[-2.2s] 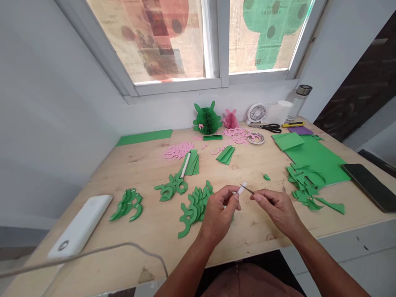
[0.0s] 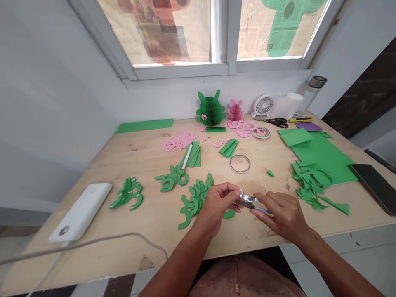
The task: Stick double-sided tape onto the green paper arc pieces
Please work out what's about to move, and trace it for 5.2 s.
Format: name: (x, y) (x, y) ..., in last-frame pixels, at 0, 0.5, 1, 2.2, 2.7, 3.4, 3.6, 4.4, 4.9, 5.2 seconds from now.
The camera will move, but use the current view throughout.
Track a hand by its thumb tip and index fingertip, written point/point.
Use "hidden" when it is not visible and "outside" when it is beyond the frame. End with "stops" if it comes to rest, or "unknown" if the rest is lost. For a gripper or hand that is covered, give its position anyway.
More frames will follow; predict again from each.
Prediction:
blue-handled thread snips: (254, 205) (266, 192) (251, 196) (299, 207) (326, 229) (259, 224) (252, 223) (254, 221) (254, 206) (251, 204)
small piece of white double-sided tape: (241, 193) (241, 198) (242, 201) (244, 207) (245, 225) (237, 233) (236, 231) (243, 232) (240, 219) (239, 218)
left hand: (244, 190)/(242, 195) (244, 201)/(244, 202) (241, 206)/(246, 206) (247, 213)/(244, 209) (248, 232)/(244, 227) (243, 240)/(239, 233) (242, 238)/(238, 233) (249, 235)/(248, 231) (240, 223)/(239, 221) (239, 219)/(241, 224)
right hand: (254, 210)/(253, 198) (257, 197)/(255, 192) (243, 201)/(244, 204) (286, 211)/(288, 215) (313, 228)/(311, 233) (248, 236)/(244, 224) (241, 234)/(237, 226) (242, 227)/(244, 231) (244, 215)/(245, 217) (241, 214)/(242, 217)

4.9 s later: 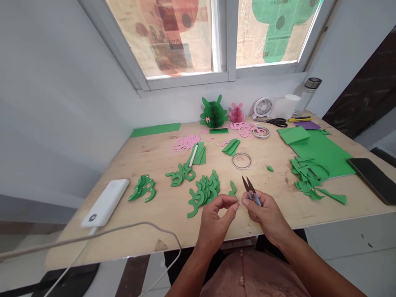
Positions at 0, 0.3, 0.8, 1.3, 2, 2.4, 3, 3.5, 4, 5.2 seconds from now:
blue-handled thread snips: (252, 192) (249, 191) (249, 190) (244, 204) (244, 205) (241, 202) stops
small piece of white double-sided tape: (239, 203) (239, 202) (237, 195) (232, 189) stops
left hand: (239, 206)/(238, 205) (238, 202)/(240, 207) (236, 196)/(235, 200) (232, 190)/(230, 192) stops
right hand: (242, 199)/(244, 203) (240, 198)/(242, 203) (241, 195)/(238, 190) (245, 198)/(236, 209) (243, 199)/(235, 211) (243, 199)/(235, 212) (244, 200)/(235, 214) (244, 201)/(234, 214) (243, 201)/(234, 212) (243, 200)/(233, 210)

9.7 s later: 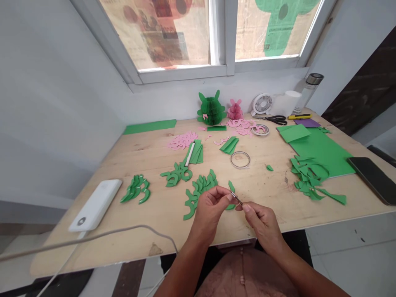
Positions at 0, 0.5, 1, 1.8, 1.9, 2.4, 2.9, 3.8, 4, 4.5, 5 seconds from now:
blue-handled thread snips: (241, 203) (241, 203) (241, 203) (242, 202) (242, 202) (246, 207) stops
right hand: (243, 205)/(233, 212) (243, 205)/(232, 210) (243, 206)/(232, 209) (243, 207)/(234, 208) (242, 207)/(234, 211) (242, 213)/(237, 208) (244, 214)/(240, 209) (247, 212)/(244, 209) stops

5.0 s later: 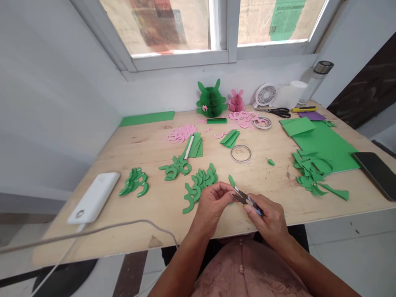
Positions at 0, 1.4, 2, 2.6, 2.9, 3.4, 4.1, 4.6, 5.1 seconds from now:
blue-handled thread snips: (249, 202) (264, 192) stops
small piece of white double-sided tape: (236, 189) (228, 198) (224, 199) (227, 196) (228, 193) (234, 184) (229, 175) stops
left hand: (240, 192)/(236, 194) (230, 199)/(226, 202) (225, 199)/(223, 202) (226, 197)/(225, 198) (228, 195)/(227, 197) (227, 196)/(230, 190) (237, 195)/(237, 186) stops
right hand: (246, 208)/(244, 202) (265, 196)/(263, 185) (265, 196)/(264, 185) (231, 197)/(229, 198) (229, 194)/(230, 198) (235, 185)/(237, 188) (234, 176)/(234, 178) stops

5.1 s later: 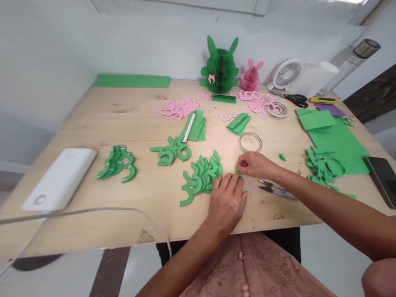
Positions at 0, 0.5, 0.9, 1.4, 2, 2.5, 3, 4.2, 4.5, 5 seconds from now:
left hand: (245, 191)/(245, 181) (245, 190)/(242, 190) (244, 189)/(242, 189) (244, 189)/(242, 189) (241, 189)/(242, 184) stops
right hand: (241, 170)/(240, 173) (242, 170)/(241, 173) (242, 169)/(241, 173) (242, 169)/(241, 174) (243, 170)/(243, 174) (243, 170)/(241, 174) (243, 169)/(241, 174) (244, 167)/(243, 172) (245, 172)/(241, 173) (247, 177)/(241, 176)

